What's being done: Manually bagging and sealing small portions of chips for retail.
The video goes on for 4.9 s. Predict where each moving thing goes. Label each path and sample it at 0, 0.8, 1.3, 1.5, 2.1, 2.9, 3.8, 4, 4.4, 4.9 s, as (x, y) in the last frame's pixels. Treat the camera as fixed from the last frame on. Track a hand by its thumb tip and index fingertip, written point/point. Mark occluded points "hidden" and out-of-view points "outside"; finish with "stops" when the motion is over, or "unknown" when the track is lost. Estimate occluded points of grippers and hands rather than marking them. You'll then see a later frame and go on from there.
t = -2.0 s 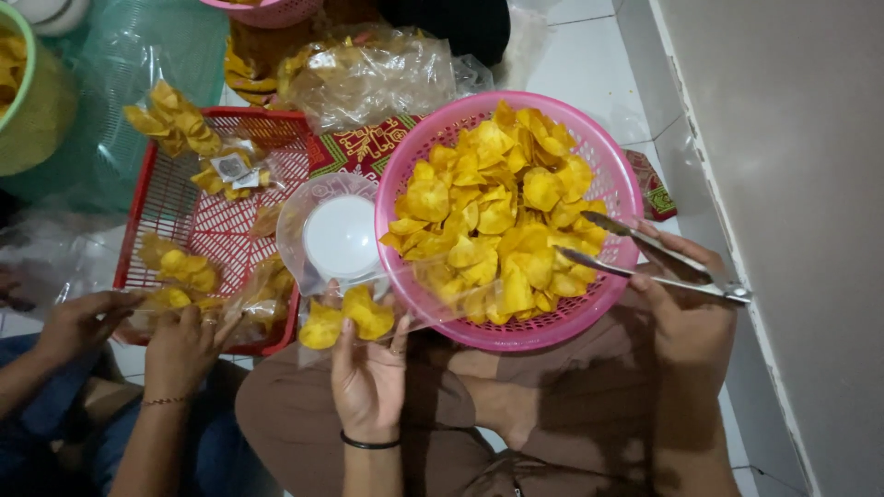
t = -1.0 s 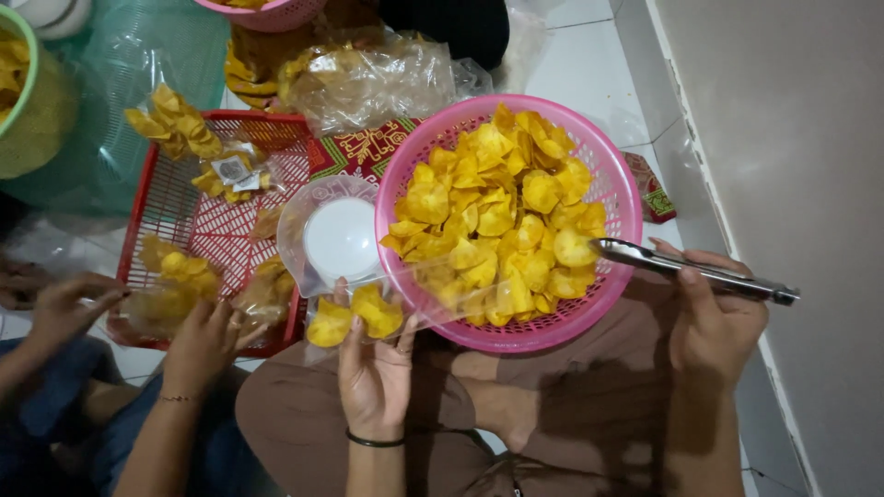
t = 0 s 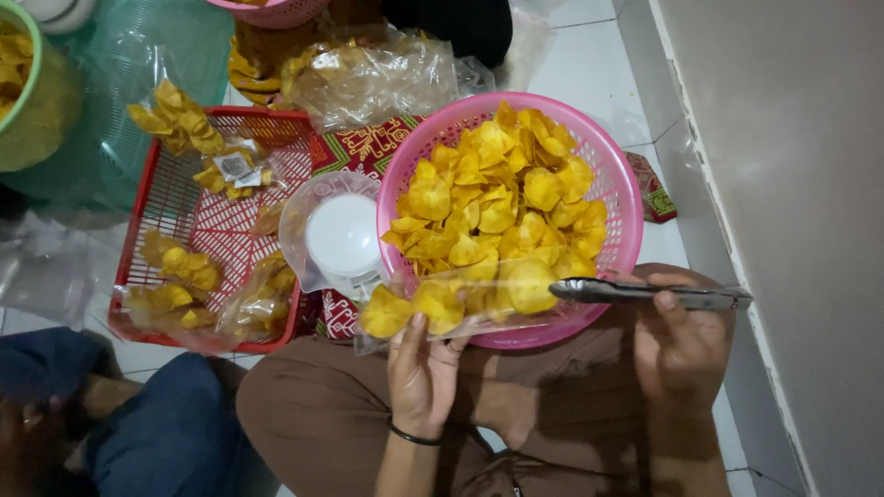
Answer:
metal tongs: (649, 294) (631, 309) (635, 317) (629, 319) (693, 300) (614, 258) (642, 258) (618, 245) (625, 243) (622, 215)
clear plastic bag of chips: (456, 304) (479, 306) (478, 314) (474, 320) (440, 317) (398, 320) stops
round yellow chip: (530, 286) (509, 295) (508, 315) (503, 328) (446, 329) (394, 328) stops
left hand: (341, 333)/(348, 312) (459, 326)/(462, 301) (450, 325)/(447, 286) (453, 323)/(427, 271) (418, 322)/(383, 274) (362, 323)/(331, 280) stops
right hand: (661, 298)/(658, 281) (626, 315)/(623, 301) (627, 320)/(632, 310) (628, 325)/(631, 311) (686, 313)/(692, 283) (587, 268)/(601, 240) (610, 280)/(641, 232) (588, 264)/(620, 219) (602, 252)/(621, 225) (593, 232)/(625, 190)

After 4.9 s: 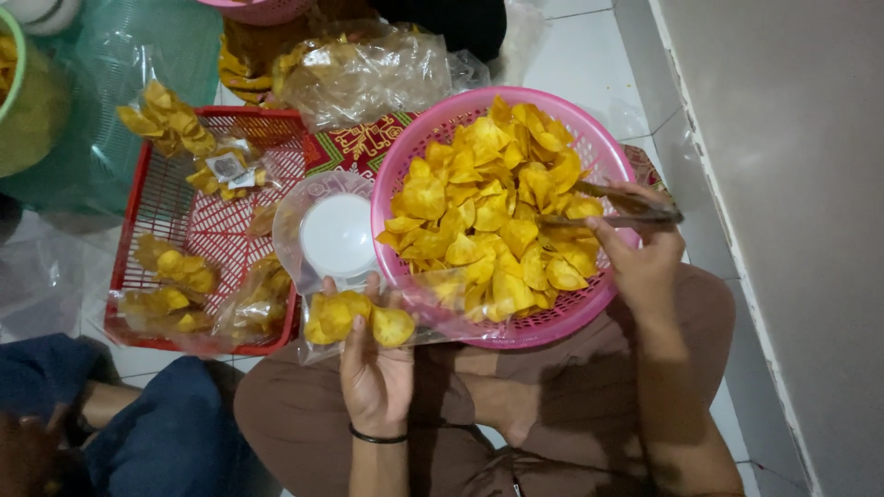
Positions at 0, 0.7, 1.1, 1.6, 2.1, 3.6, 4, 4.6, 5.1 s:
metal tongs: (617, 208) (627, 209) (648, 242) (644, 243) (634, 237) (613, 308) (701, 287) (618, 301) (636, 300)
clear plastic bag of chips: (395, 315) (394, 317) (394, 317) (398, 312) (390, 313) (463, 318) (435, 306) (465, 313) (456, 311)
round yellow chip: (392, 327) (391, 329) (391, 330) (392, 325) (399, 323) (471, 324) (427, 319) (466, 319) (455, 322)
round yellow chip: hidden hidden hidden hidden (523, 230) (493, 307) (564, 273) (498, 295) (481, 299)
left hand: (360, 321)/(329, 278) (356, 325)/(327, 281) (355, 325)/(326, 280) (361, 320)/(327, 275) (371, 320)/(333, 277) (450, 323)/(403, 268) (403, 320)/(363, 272) (442, 320)/(398, 268) (431, 319)/(398, 271)
right hand: (589, 226)/(620, 183) (601, 217)/(627, 188) (635, 253)/(654, 222) (626, 259)/(651, 219) (613, 248)/(621, 220) (610, 314)/(611, 302) (695, 290)/(712, 273) (620, 307)/(610, 290) (629, 321)/(645, 285)

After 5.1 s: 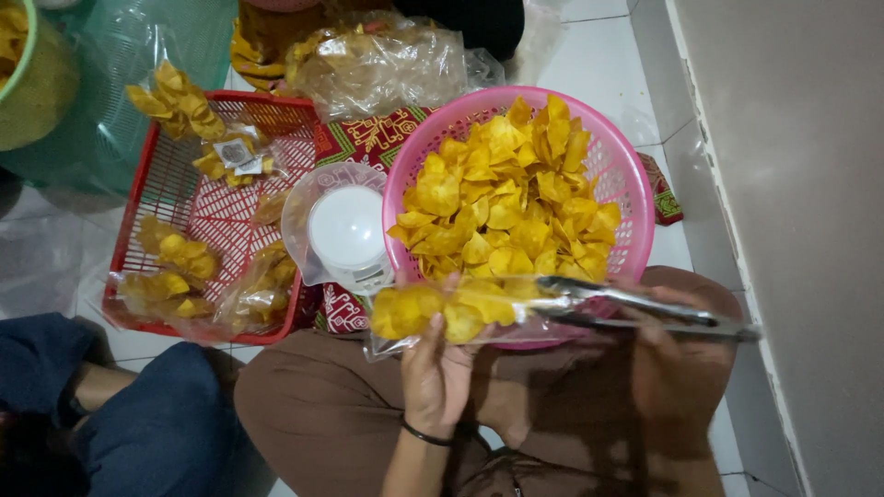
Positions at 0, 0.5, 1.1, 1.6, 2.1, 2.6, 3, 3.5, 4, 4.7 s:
metal tongs: (646, 309) (665, 276) (601, 269) (643, 268) (570, 288) (621, 278) (619, 273) (630, 275) (680, 273) (605, 279)
clear plastic bag of chips: (463, 312) (395, 304) (397, 308) (394, 308) (394, 309) (393, 308) (393, 308) (397, 304) (406, 305) (384, 308)
round yellow chip: (461, 323) (388, 321) (390, 324) (387, 324) (389, 324) (387, 324) (387, 323) (391, 320) (399, 319) (375, 321)
round yellow chip: (489, 301) (402, 295) (406, 298) (401, 298) (405, 298) (401, 297) (403, 297) (411, 294) (420, 292) (395, 294)
round yellow chip: hidden hidden hidden hidden hidden hidden hidden (526, 268) (560, 251) (513, 278)
left hand: (438, 319)/(406, 269) (361, 319)/(344, 275) (364, 321)/(347, 278) (361, 322)/(344, 280) (363, 322)/(343, 279) (360, 323)/(340, 278) (361, 322)/(341, 278) (365, 321)/(331, 280) (375, 321)/(332, 278) (351, 323)/(313, 285)
right hand: (638, 329)/(656, 294) (648, 288)/(668, 250) (581, 277)/(600, 252) (623, 274)/(632, 248) (540, 315)/(558, 260) (592, 307)/(649, 263) (594, 296)/(617, 248) (613, 275)/(621, 258) (676, 275)/(688, 257) (583, 296)/(596, 259)

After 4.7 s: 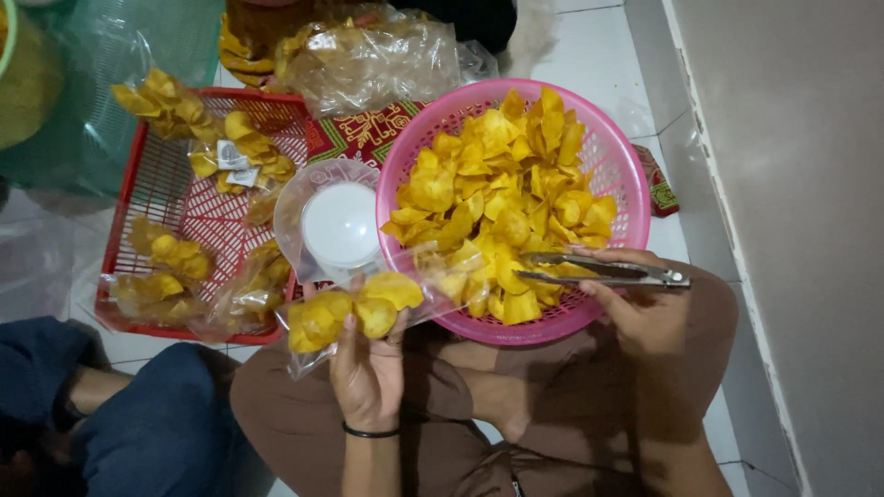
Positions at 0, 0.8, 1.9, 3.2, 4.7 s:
metal tongs: (605, 272) (655, 272) (623, 302) (673, 273) (637, 276)
clear plastic bag of chips: (383, 305) (403, 302) (432, 309) (409, 306) (405, 304)
round yellow chip: (374, 318) (401, 316) hidden hidden hidden
round yellow chip: (394, 290) (421, 288) hidden hidden hidden
round yellow chip: (512, 272) (539, 259) hidden hidden hidden
left hand: (349, 321)/(311, 283) (378, 317)/(332, 275) (414, 317)/(378, 269) (378, 318)/(359, 272) (376, 317)/(356, 273)
right hand: (583, 290)/(596, 251) (654, 274)/(658, 260) (609, 327)/(613, 285) (638, 295)/(681, 247) (604, 293)/(634, 253)

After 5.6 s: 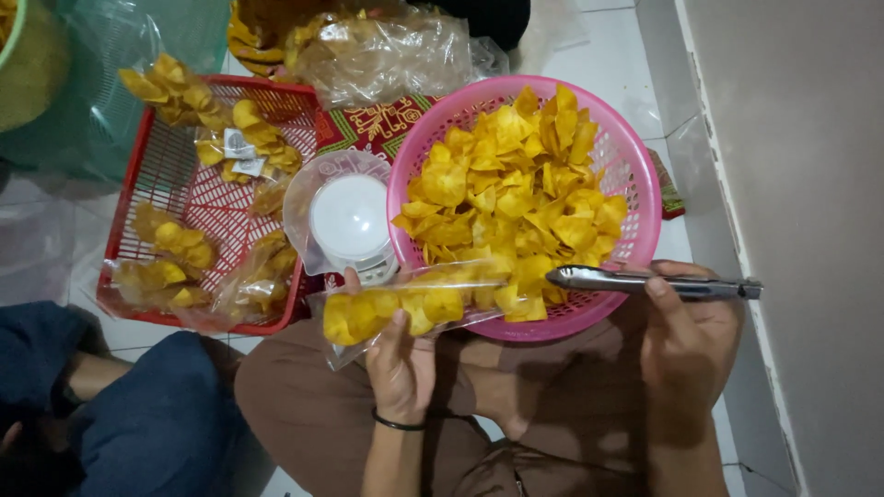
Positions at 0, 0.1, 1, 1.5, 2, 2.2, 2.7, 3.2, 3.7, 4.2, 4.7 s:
metal tongs: (653, 283) (652, 285) (668, 308) (659, 331) (624, 371) (695, 319) (620, 256) (613, 238) (613, 247) stops
clear plastic bag of chips: (410, 306) (416, 308) (458, 298) (476, 299) (437, 303) (402, 291) (375, 242) (359, 275) (364, 254) stops
left hand: (402, 317)/(353, 269) (409, 319)/(357, 269) (449, 320)/(441, 276) (452, 320)/(465, 283) (439, 311)/(445, 273) (400, 285)/(414, 264) (374, 233)/(382, 227) (353, 287)/(317, 263) (358, 330)/(337, 309) (422, 397)/(419, 377) (421, 318)/(377, 310)
right hand: (658, 287)/(659, 267) (656, 286)/(657, 268) (661, 321)/(683, 296) (658, 352)/(673, 322) (590, 388)/(602, 359) (655, 337)/(696, 300) (596, 279)/(630, 229) (581, 261)/(618, 213) (582, 265)/(621, 217) (578, 269)/(616, 227) (575, 266)/(611, 221)

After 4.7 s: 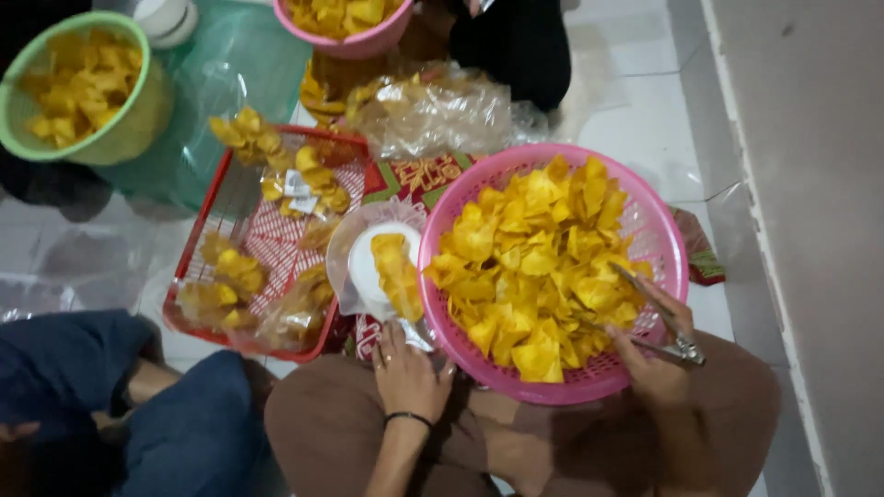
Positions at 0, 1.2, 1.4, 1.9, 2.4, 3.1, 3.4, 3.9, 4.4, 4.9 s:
left hand: (452, 362)/(411, 349) (453, 357)/(413, 326) (451, 355)/(414, 327) (452, 354)/(407, 329) (448, 356)/(411, 327) (445, 358)/(408, 324) (444, 359)/(405, 326) (439, 350)/(405, 328) (450, 364)/(413, 325) (471, 391)/(430, 352)

